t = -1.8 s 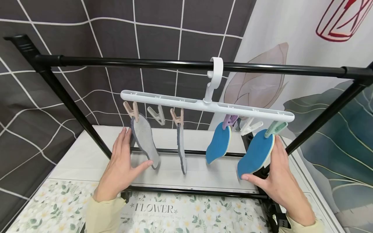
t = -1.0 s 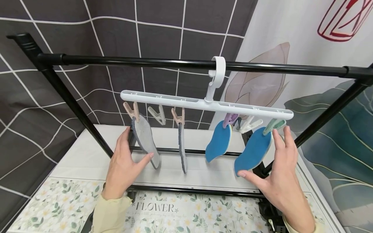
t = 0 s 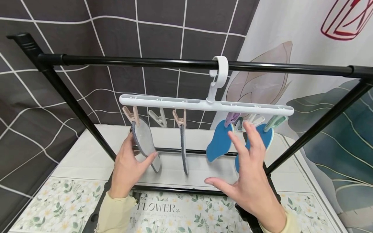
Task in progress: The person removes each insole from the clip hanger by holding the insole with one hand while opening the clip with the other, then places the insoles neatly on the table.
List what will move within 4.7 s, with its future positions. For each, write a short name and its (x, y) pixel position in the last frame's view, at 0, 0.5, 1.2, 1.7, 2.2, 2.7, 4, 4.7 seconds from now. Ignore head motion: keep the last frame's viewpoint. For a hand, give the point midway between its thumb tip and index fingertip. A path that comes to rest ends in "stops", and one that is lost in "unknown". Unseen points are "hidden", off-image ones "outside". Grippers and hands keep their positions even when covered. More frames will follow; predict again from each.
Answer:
gray insole: (145, 143) (145, 143) (144, 142) (147, 136) (146, 130) (146, 126) hidden hidden
left hand: (147, 143) (148, 146) (149, 153) (153, 156) (152, 150) (151, 144) (154, 152) (153, 155)
right hand: (221, 158) (192, 150) (164, 133) (146, 125) (141, 118) (141, 116) (137, 111) (131, 110)

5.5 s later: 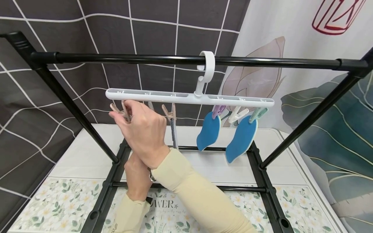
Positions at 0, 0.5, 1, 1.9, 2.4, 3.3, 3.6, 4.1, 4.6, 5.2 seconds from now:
gray insole: hidden hidden hidden (146, 150) (146, 147) (145, 145) (145, 145) (145, 144) (143, 143) (137, 142)
white clip hanger: (196, 99) (198, 99) (200, 99) (204, 98) (207, 98) (211, 97) stops
right hand: (118, 108) (122, 107) (124, 106) (131, 101) (135, 100) (134, 99) (135, 99) (137, 98) stops

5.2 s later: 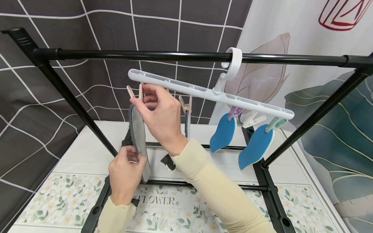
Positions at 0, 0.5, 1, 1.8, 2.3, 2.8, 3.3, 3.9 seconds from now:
gray insole: (139, 139) (133, 148) (127, 164) (122, 181) (120, 190) (119, 196) (125, 194) (136, 189)
left hand: (138, 154) (130, 162) (121, 175) (113, 200) (110, 213) (107, 220) (112, 217) (122, 206)

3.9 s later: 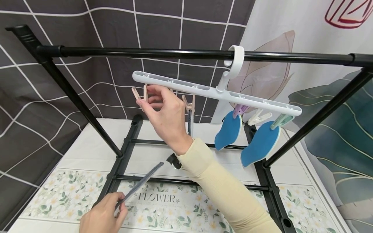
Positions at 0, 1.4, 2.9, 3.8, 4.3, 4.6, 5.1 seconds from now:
gray insole: (138, 186) (154, 192) (155, 199) (156, 199) (160, 199) stops
left hand: (123, 203) (145, 195) (149, 211) (151, 210) (161, 196) (164, 184) (166, 159)

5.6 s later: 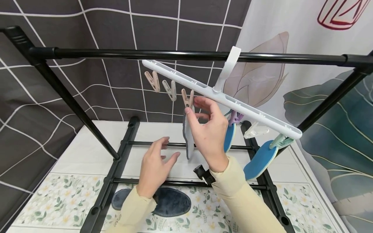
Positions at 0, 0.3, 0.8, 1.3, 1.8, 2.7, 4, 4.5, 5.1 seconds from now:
gray insole: (188, 137) (188, 137) (187, 135) (187, 135) (186, 136) (187, 145) (190, 150) (191, 149) (190, 145)
left hand: (175, 146) (182, 142) (189, 139) (190, 141) (191, 144) (193, 149) (191, 154) stops
right hand: (193, 103) (193, 103) (193, 103) (191, 103) (189, 103) (185, 102) (184, 105) stops

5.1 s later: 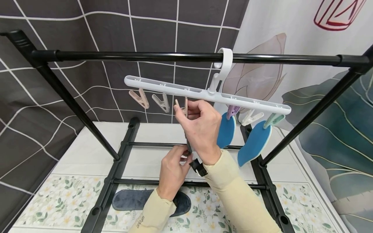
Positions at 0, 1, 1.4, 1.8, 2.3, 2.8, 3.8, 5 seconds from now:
gray insole: (189, 145) (187, 142) (186, 141) (184, 141) (183, 142) (183, 143) (179, 151) (163, 164)
left hand: (193, 153) (190, 154) (189, 155) (185, 154) (183, 156) (181, 158) (172, 160) (152, 171)

